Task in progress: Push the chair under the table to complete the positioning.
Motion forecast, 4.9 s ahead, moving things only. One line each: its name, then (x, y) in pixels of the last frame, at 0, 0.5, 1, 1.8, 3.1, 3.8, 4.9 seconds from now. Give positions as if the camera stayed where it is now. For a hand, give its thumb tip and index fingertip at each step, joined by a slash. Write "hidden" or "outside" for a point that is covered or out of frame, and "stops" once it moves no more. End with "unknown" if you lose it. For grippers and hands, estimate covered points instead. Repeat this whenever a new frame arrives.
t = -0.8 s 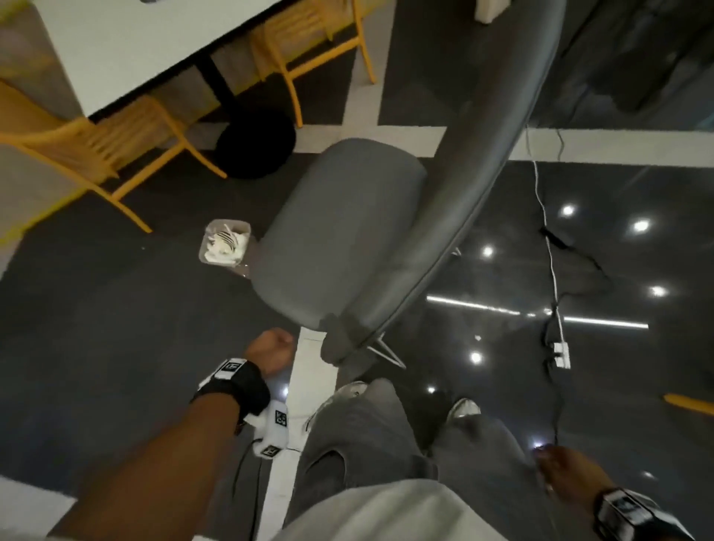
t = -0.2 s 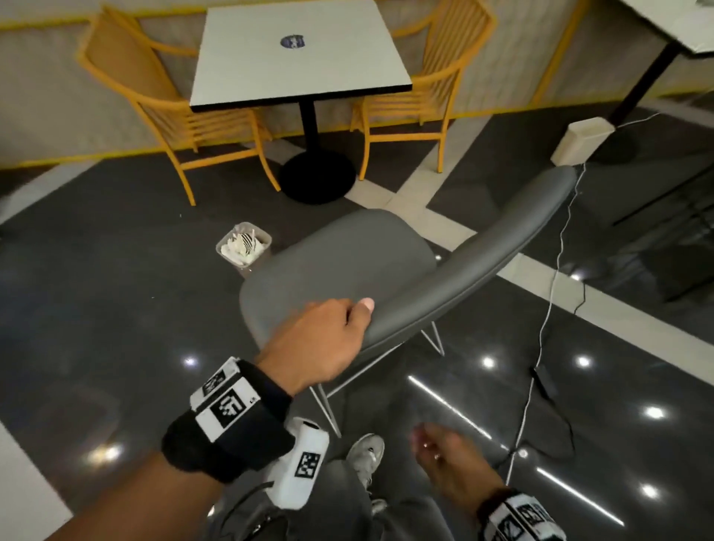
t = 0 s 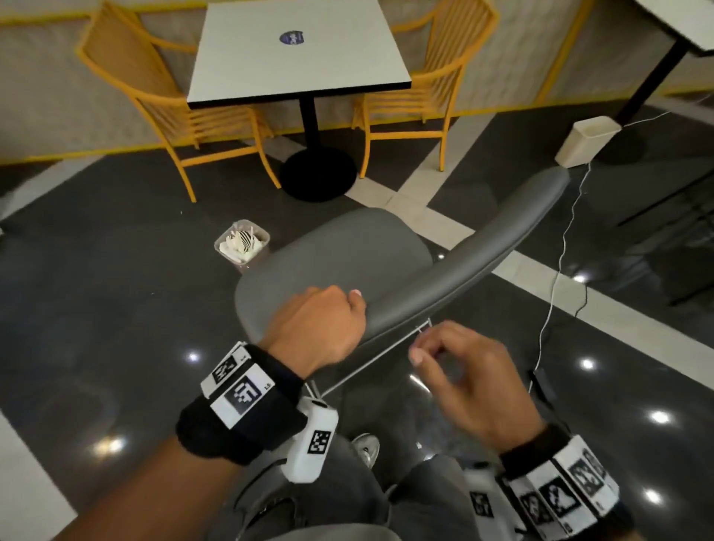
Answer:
gray padded chair with metal legs: (390, 290) (383, 296) (374, 305) (329, 302) (307, 172) (296, 136) (291, 109)
left hand: (354, 285)/(335, 322) (364, 295)/(350, 335) (329, 302)/(317, 339) (227, 296)/(211, 323) (221, 107)/(213, 127) (220, 60)/(214, 80) (218, 24)/(215, 46)
right hand: (414, 355)/(421, 368) (452, 235)/(486, 255) (446, 246)/(483, 275) (405, 259)/(431, 288) (344, 94)/(363, 112) (327, 50)/(344, 67) (315, 17)/(330, 33)

